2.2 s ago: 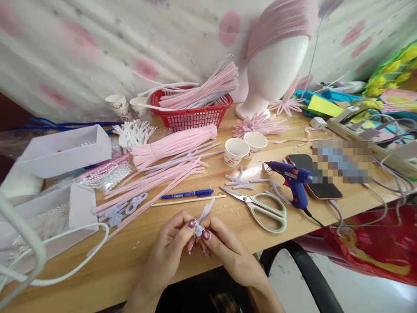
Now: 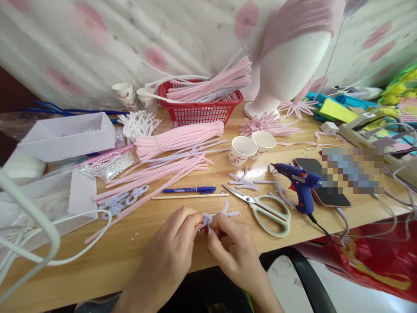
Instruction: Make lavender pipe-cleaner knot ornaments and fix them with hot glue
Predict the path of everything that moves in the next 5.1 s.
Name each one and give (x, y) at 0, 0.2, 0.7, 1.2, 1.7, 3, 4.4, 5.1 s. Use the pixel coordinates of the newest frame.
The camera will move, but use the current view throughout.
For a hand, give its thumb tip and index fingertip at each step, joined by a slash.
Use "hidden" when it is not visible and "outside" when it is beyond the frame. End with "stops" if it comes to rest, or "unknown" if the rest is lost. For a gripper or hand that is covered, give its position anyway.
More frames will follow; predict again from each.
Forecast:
lavender pipe-cleaner knot: (207, 220) (207, 223) (208, 236) (207, 224) (206, 231) (206, 247) (213, 238) (208, 223)
left hand: (192, 226)/(206, 226) (195, 225)/(202, 236) (202, 239)/(198, 252) (207, 218)/(208, 240) (206, 230)/(203, 254) (203, 237)/(203, 265) (213, 228)/(203, 247) (207, 228)/(212, 240)
right hand: (209, 230)/(215, 244) (209, 233)/(218, 248) (206, 246)/(214, 254) (209, 224)/(211, 249) (209, 225)/(214, 251) (213, 247)/(207, 266) (214, 238)/(217, 256) (210, 235)/(204, 243)

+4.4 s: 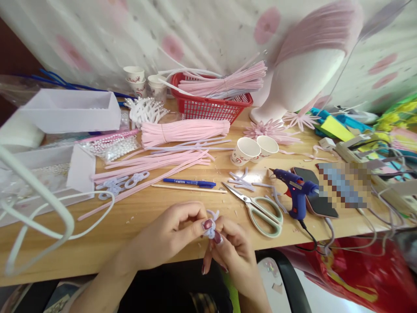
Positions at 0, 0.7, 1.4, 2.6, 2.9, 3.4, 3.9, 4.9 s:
lavender pipe-cleaner knot: (211, 229) (208, 215) (209, 228) (209, 228) (207, 228) (206, 220) (205, 228) (202, 221)
left hand: (214, 219)/(201, 236) (207, 218)/(210, 231) (199, 234)/(196, 247) (209, 218)/(205, 247) (211, 221)/(199, 249) (207, 223)/(205, 241) (205, 229)/(202, 250) (200, 220)/(200, 239)
right hand: (213, 229)/(212, 247) (208, 226)/(201, 233) (212, 230)/(214, 248) (214, 223)/(212, 250) (210, 227)/(209, 247) (211, 223)/(210, 246) (209, 221)/(200, 224) (205, 219)/(202, 227)

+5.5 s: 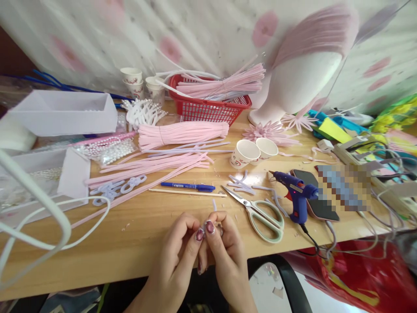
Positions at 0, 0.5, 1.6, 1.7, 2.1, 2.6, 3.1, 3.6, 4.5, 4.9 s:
lavender pipe-cleaner knot: (205, 229) (202, 233) (202, 221) (201, 222) (202, 220) (198, 221) (224, 212) (205, 227) (200, 238) (201, 241)
left hand: (204, 229)/(204, 248) (199, 235)/(202, 255) (201, 218)/(198, 234) (201, 219)/(198, 235) (200, 220)/(201, 236) (198, 217)/(198, 230) (200, 218)/(198, 229) (203, 224)/(199, 251) (200, 225)/(198, 239) (202, 230)/(195, 243)
right hand: (211, 222)/(206, 230) (204, 222)/(201, 235) (208, 213)/(201, 227) (208, 214)/(201, 229) (207, 209)/(201, 226) (200, 210)/(201, 222) (230, 200)/(224, 210) (212, 217)/(213, 218) (205, 228)/(202, 245) (203, 231)/(205, 250)

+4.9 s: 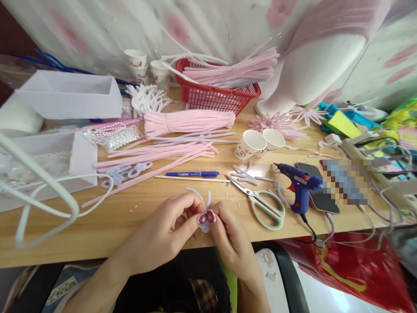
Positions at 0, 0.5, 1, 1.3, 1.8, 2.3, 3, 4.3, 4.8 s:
lavender pipe-cleaner knot: (206, 223) (208, 225) (207, 224) (205, 216) (206, 204) (204, 208) (206, 207) (184, 227) (193, 227)
left hand: (208, 214)/(200, 225) (209, 209)/(205, 223) (210, 213)/(201, 221) (206, 201)/(202, 216) (200, 193)/(202, 205) (206, 200)/(206, 208) (208, 202)/(209, 204) (186, 225)/(184, 226) (197, 230)/(192, 225)
right hand: (208, 215)/(210, 232) (213, 218)/(210, 234) (212, 210)/(208, 232) (208, 210)/(203, 227) (212, 205)/(202, 219) (208, 204)/(203, 223) (210, 203)/(205, 221) (212, 216)/(201, 206) (203, 216)/(193, 221)

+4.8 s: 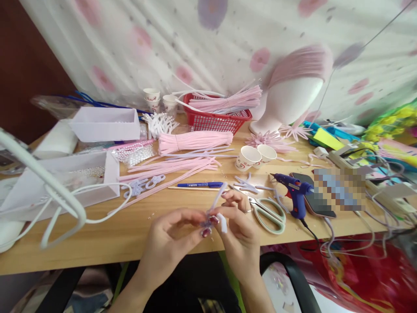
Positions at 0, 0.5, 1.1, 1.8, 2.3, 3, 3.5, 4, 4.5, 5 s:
lavender pipe-cleaner knot: (208, 223) (211, 212) (211, 208) (211, 208) (211, 207) (218, 204) (216, 203) (214, 201) stops
left hand: (211, 226)/(206, 222) (210, 216)/(209, 225) (213, 234)/(214, 232) (201, 212)/(198, 221) (204, 213)/(199, 203) (206, 202)/(207, 208) (205, 196)/(200, 196) (198, 194)/(201, 195) (200, 194)/(199, 197) (209, 199)/(209, 205)
right hand: (215, 214)/(208, 218) (217, 204)/(211, 212) (212, 202)/(201, 223) (216, 203)/(203, 223) (211, 205)/(202, 209) (219, 203)/(210, 208) (217, 202)/(208, 215) (215, 202)/(205, 215) (211, 202)/(204, 216) (213, 201)/(203, 210)

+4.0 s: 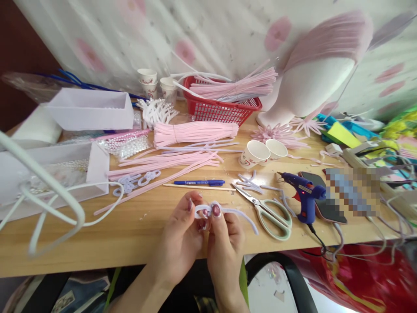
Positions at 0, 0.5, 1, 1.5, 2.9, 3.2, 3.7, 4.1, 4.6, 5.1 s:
lavender pipe-cleaner knot: (213, 208) (212, 208) (211, 207) (204, 207) (205, 210) (207, 211) (212, 214) (214, 214) (196, 198) (208, 212)
left hand: (194, 201)/(199, 201) (196, 201)/(195, 201) (208, 204)/(208, 211) (200, 199)/(203, 206) (205, 212)/(201, 208) (208, 212)/(203, 211) (213, 213)/(206, 215) (215, 213)/(209, 217) (197, 197)/(191, 195) (206, 211)/(203, 209)
right hand: (215, 208)/(203, 221) (210, 207)/(201, 222) (212, 207)/(200, 216) (223, 226)/(209, 224) (229, 210)/(228, 207) (221, 206)/(217, 218) (235, 205)/(224, 225) (234, 208)/(227, 225) (243, 201)/(239, 223) (214, 215)/(211, 208)

